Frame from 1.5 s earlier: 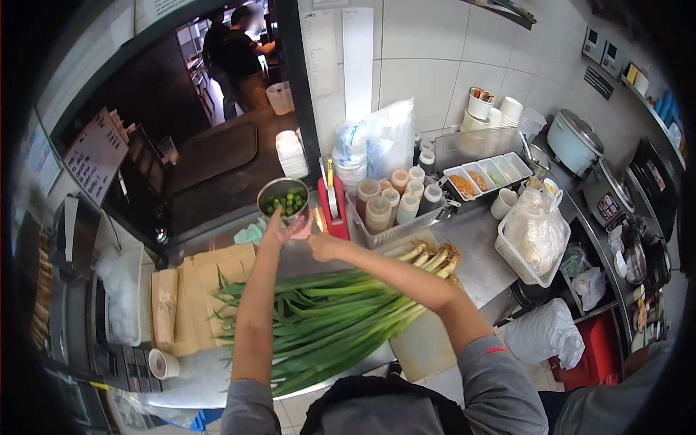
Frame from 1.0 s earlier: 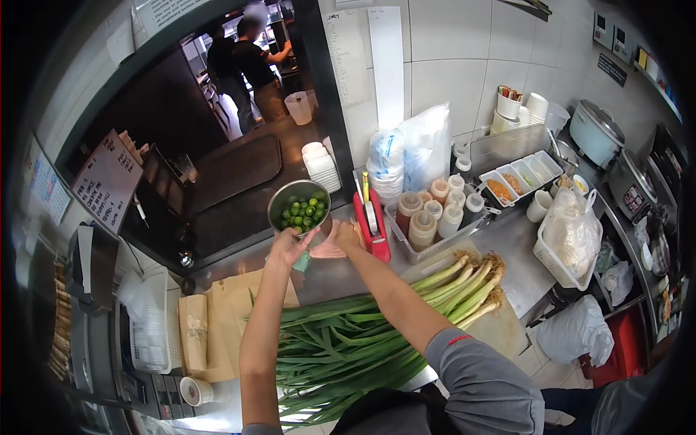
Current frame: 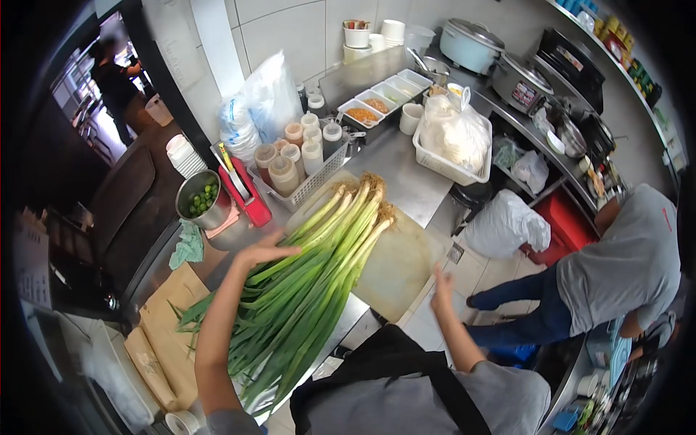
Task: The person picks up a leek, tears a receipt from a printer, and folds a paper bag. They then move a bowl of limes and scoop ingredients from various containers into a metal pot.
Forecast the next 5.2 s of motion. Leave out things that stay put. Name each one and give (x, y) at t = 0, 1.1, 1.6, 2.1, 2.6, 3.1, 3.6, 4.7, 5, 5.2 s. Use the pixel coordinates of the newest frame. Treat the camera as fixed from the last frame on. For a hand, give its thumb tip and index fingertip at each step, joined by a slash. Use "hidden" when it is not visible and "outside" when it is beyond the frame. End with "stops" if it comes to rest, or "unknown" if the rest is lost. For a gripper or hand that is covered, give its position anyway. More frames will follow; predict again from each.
bunch of leeks: (299, 281) (332, 263) (306, 276) stops
off-white cutting board: (381, 256) (411, 218) (408, 215) (395, 242) stops
paper-wrapped bundle: (150, 368) (150, 368) (150, 368) (147, 362) (131, 381) outside outside outside outside (207, 434)
white paper cup of rubber bands: (182, 423) (182, 423) (182, 423) (182, 423) (182, 423) (192, 433) (155, 428) hidden hidden hidden
large brown paper sheet: (179, 332) (179, 332) (179, 332) (179, 332) (179, 332) (179, 332) (179, 332) (179, 332) (177, 350) (142, 357)
left hand: (294, 251)/(279, 222) (371, 218)/(361, 196) (230, 283)/(231, 281) (163, 369)/(141, 366) (148, 402)/(130, 393) outside outside outside outside outside
right hand: (435, 263)/(436, 268) (455, 234)/(441, 234) (458, 230)/(460, 228) (195, 326)/(194, 298) (172, 381)/(161, 372) outside (162, 434)/(150, 434) (114, 317)/(116, 312) (138, 329)/(139, 319) (103, 336)/(104, 328)

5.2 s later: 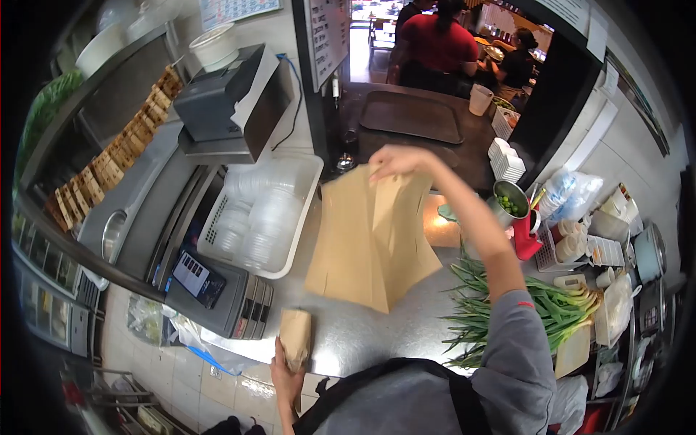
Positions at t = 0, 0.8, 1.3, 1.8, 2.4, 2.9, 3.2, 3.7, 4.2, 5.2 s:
paper-wrapped bundle: (296, 338) (328, 248) stops
large brown paper sheet: (372, 237) (414, 252) (380, 278) (380, 268) (388, 264) (403, 273) (404, 274) (406, 285) stops
mint green cloth: (447, 212) (447, 212) (447, 212) (468, 211) (468, 199) (471, 203) (471, 203) (471, 203) (471, 203) hidden
left hand: (304, 364)/(277, 337) (339, 221)/(325, 203) (347, 210)/(343, 208) (348, 210)/(335, 193) (347, 218)/(352, 207) (404, 274)/(416, 258) (408, 289)/(417, 268) (404, 285)/(411, 265) (396, 281)/(402, 259) (588, 404)/(589, 400)
right hand: (375, 181)/(381, 178) (482, 208)/(474, 192) (441, 289)/(448, 272) (469, 238)/(468, 224) (460, 210)/(459, 200) (408, 341)/(407, 328) (413, 350)/(408, 338) (395, 364)/(408, 343) (436, 403)/(439, 394) (579, 421)/(586, 412)

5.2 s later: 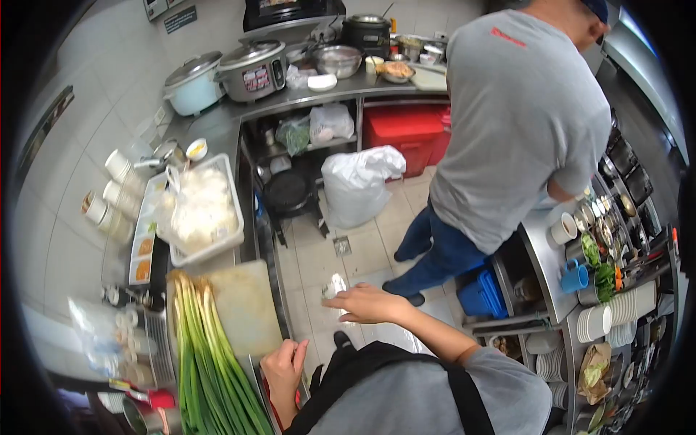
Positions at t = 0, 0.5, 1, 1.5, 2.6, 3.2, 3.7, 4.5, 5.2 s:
orange-handled knife: hidden (392, 22) (392, 22) (392, 22) (395, 24) (394, 13) outside (246, 117) (243, 119)
left hand: (305, 345)/(297, 352) (325, 175)/(318, 179) (346, 106)/(343, 107) (368, 80)/(366, 74) (369, 78)/(361, 74) (367, 79)/(360, 75) (369, 78)/(364, 74) (212, 140)/(211, 142) (239, 133)/(237, 135)
right hand: (346, 321)/(331, 303) (394, 147)/(393, 136) (387, 76)/(388, 73) (419, 61)/(420, 61) (391, 25)/(393, 25) (407, 0)/outside (389, 10)/(388, 9) (260, 104)/(246, 105) (263, 114)/(247, 108)

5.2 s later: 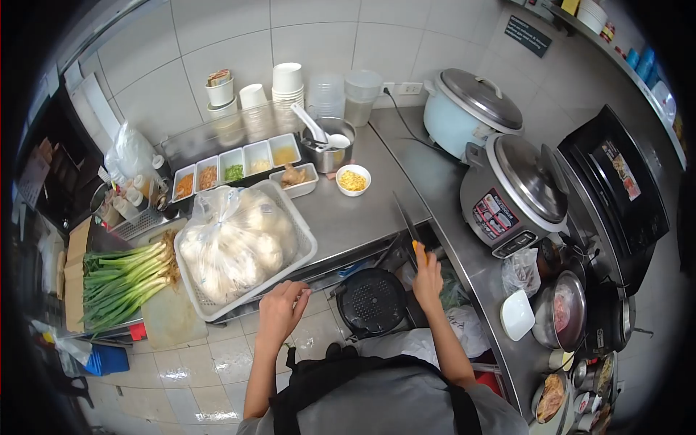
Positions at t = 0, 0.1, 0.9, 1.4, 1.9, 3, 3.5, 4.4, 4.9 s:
orange-handled knife: (412, 236) (415, 223) (414, 203) stops
small white bowl of yellow food: (352, 179) (352, 179) (374, 160) (367, 135) (374, 139) hidden hidden hidden hidden
left hand: (308, 292)/(305, 289) (318, 291)/(314, 287) (191, 265)/(190, 262) (240, 169)/(240, 169) (302, 148)/(302, 151) (313, 147)/(305, 136) (275, 132)/(272, 134) (179, 218)/(181, 220) (183, 217)/(185, 219)
right hand: (420, 272)/(420, 243) (420, 252)/(420, 225) (383, 165)/(382, 163) (356, 134)/(361, 135) (358, 133)/(357, 130) (365, 138)/(366, 135) (364, 126)/(371, 125) (174, 179)/(178, 178) (174, 176)/(177, 178)

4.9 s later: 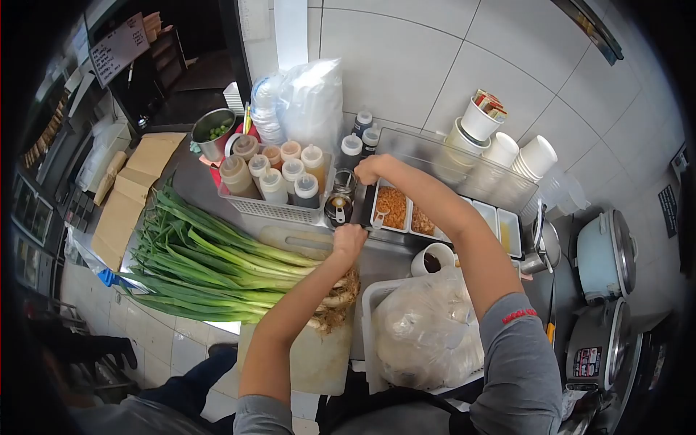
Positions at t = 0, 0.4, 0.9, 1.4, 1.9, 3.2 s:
left hand: (356, 237)/(355, 239) (354, 238)/(351, 241) (354, 243)/(350, 233) (353, 242)/(350, 242) (331, 180)/(325, 174) (329, 182)/(325, 170)
right hand: (369, 180)/(366, 181) (369, 183)/(369, 183) (364, 184)/(365, 182) (364, 184)/(366, 180) (364, 184)/(365, 182) (352, 208)/(353, 212)

